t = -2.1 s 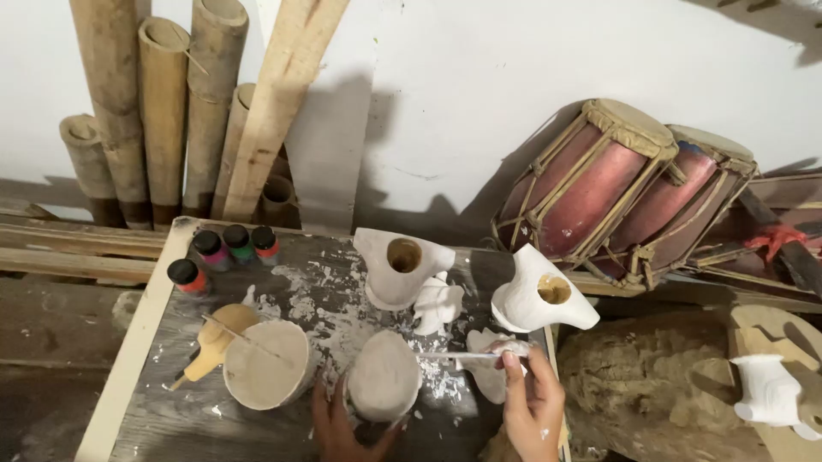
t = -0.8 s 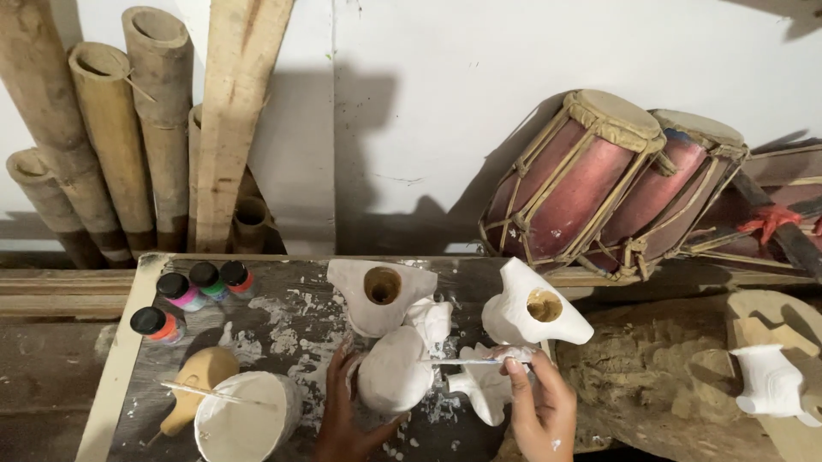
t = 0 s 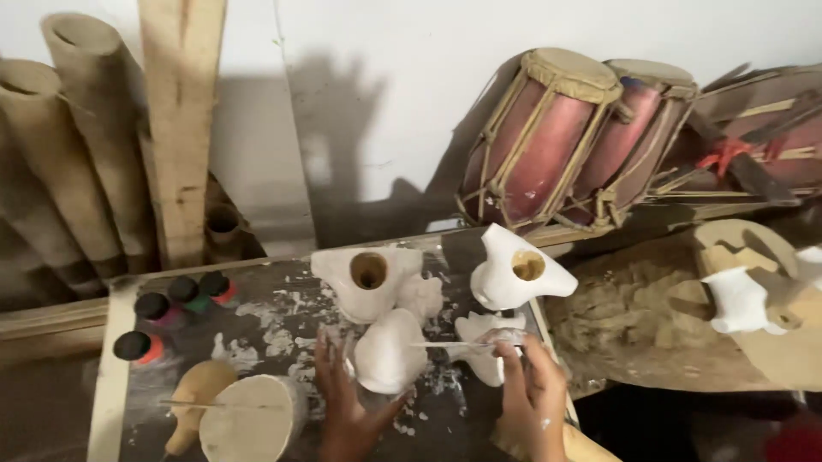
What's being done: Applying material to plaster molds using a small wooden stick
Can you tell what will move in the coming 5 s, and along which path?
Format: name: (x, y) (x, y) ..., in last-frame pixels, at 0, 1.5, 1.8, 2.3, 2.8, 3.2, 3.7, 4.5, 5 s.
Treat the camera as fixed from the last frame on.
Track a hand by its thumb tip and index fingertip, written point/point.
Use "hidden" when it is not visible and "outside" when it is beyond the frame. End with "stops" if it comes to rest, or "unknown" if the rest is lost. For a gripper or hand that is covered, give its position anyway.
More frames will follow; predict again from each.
thin white-coated brush stick: (464, 344) (462, 349) (461, 354) (466, 354) (468, 350) (467, 351) (455, 396) (448, 412) (461, 401)
right hand: (505, 345)/(494, 351) (502, 358)/(496, 370) (499, 354)/(489, 370) (504, 355)/(491, 370) (508, 356)/(491, 359) (506, 355)/(489, 354) (493, 396)/(475, 392) (484, 421)/(462, 410) (498, 411)/(479, 404)

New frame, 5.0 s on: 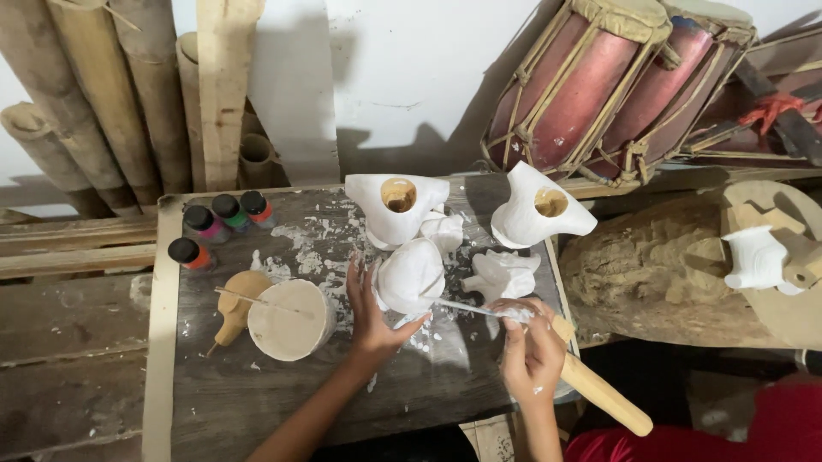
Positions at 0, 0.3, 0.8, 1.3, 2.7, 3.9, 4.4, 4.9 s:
thin white-coated brush stick: (478, 309) (478, 292) (481, 272) (481, 274) (469, 263) (461, 262) (469, 251) (471, 261)
right hand: (511, 318)/(493, 314) (511, 302)/(498, 292) (514, 272)/(500, 279) (516, 279)/(503, 280) (506, 274)/(497, 276) (499, 254)/(494, 258) (498, 249)/(495, 263) (507, 261)/(502, 269)

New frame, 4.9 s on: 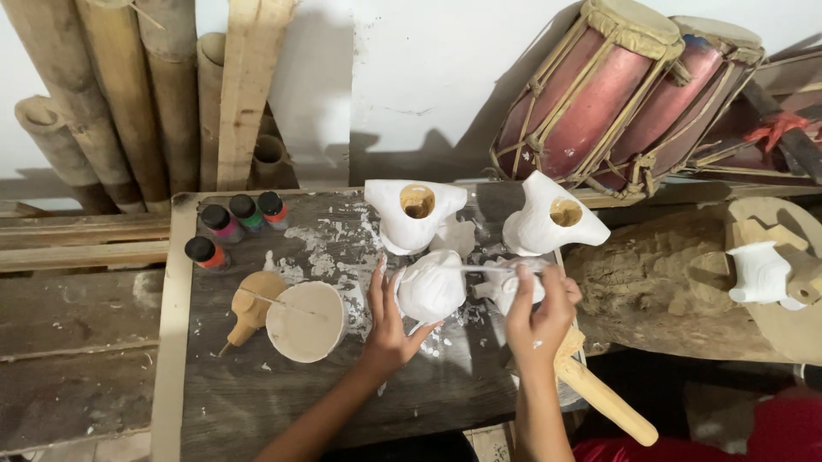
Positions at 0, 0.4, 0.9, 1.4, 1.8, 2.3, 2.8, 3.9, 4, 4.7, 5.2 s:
thin white-coated brush stick: (488, 268) (493, 273) (456, 302) (456, 318) (463, 323) (468, 325) (503, 315) (504, 265) (507, 266) (520, 282) (525, 285)
right hand: (525, 270)/(519, 277) (539, 280)/(529, 277) (487, 301)/(472, 302) (489, 327)/(480, 328) (496, 332)/(477, 323) (503, 336)/(481, 331) (537, 327)/(525, 320) (551, 261)/(534, 261) (552, 263)/(537, 265) (569, 277)/(553, 280) (571, 285)/(555, 286)

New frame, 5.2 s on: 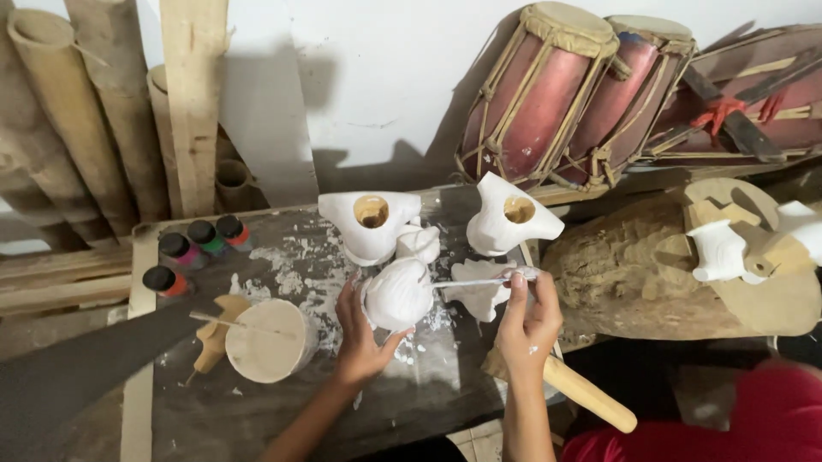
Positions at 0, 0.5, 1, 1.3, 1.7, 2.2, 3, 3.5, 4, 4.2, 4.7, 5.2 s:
thin white-coated brush stick: (480, 282) (484, 283) (481, 282) (481, 278) (469, 275) (463, 276) (455, 273) (469, 265) (435, 290) (443, 278) (449, 276) (442, 295)
left hand: (411, 332)/(362, 284) (412, 330)/(363, 284) (412, 332)/(363, 286) (410, 331)/(363, 285) (410, 331)/(364, 283) (410, 331)/(364, 282) (411, 334)/(372, 289) (411, 333)/(375, 289) stops
right hand: (522, 278)/(509, 280) (524, 278)/(511, 280) (525, 277)/(513, 279) (525, 275)/(513, 276) (506, 270)/(493, 269) (508, 271)/(495, 275) (493, 265)/(482, 273) (515, 261)/(503, 263) (460, 274)/(459, 286) (478, 266)/(473, 274) (472, 265)/(473, 274) (456, 280)/(454, 287)

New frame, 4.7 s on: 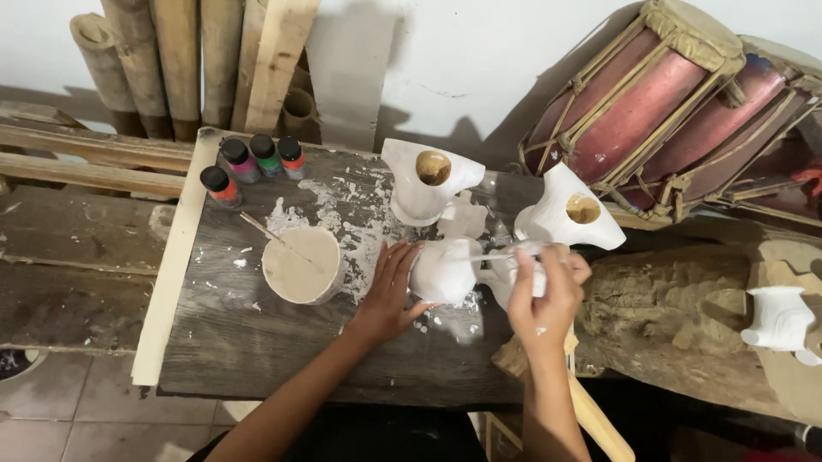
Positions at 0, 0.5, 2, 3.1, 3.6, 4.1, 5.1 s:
white rounded carved puppet head: (443, 271) (446, 270) (441, 302) (429, 288) (421, 286) (407, 279) (397, 272)
thin white-coated brush stick: (497, 255) (485, 271) (589, 293) (563, 294) (531, 289) (479, 272) (337, 255)
left hand: (437, 301)/(419, 247) (438, 302)/(418, 248) (413, 312)/(430, 309) (399, 286)/(431, 301) (389, 281)/(426, 309) (367, 275)/(429, 299) (274, 237)/(293, 205)
right hand: (524, 251)/(523, 260) (504, 261)/(499, 267) (652, 300)/(633, 304) (622, 305)/(608, 314) (579, 293)/(569, 294) (527, 269)/(514, 274) (355, 257)/(344, 260)

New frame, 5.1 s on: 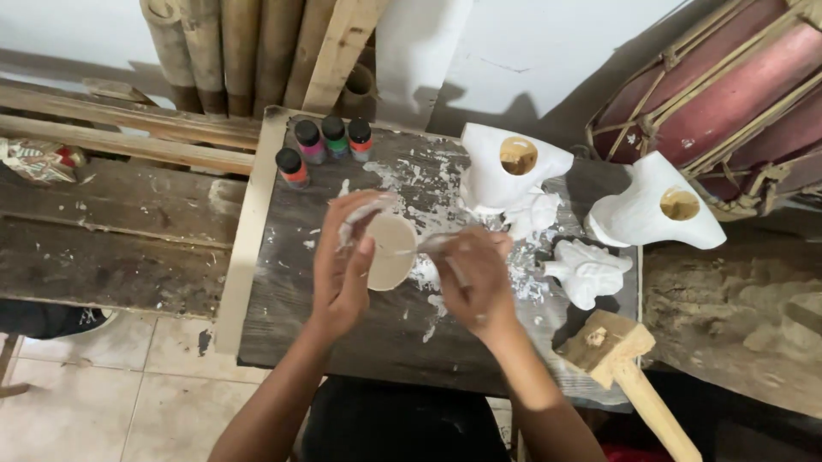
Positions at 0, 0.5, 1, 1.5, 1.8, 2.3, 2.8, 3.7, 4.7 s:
thin white-coated brush stick: (417, 249) (396, 251) (510, 280) (538, 279) (530, 278) (532, 284) (552, 274) (551, 291) (551, 271)
left hand: (370, 235)/(386, 201) (356, 228)/(402, 206) (374, 245)/(438, 209) (444, 291)/(460, 246) (446, 296)/(452, 271) (438, 286)/(455, 256) (434, 292)/(452, 266) (429, 295)/(452, 259) (425, 294)/(454, 263)
right hand: (435, 251)/(424, 254) (402, 261)/(392, 269) (564, 288)/(552, 285) (593, 291)/(581, 292) (584, 289)/(569, 292) (587, 294)/(570, 292) (608, 284)/(591, 284) (589, 308)/(574, 305) (600, 281)/(592, 296)

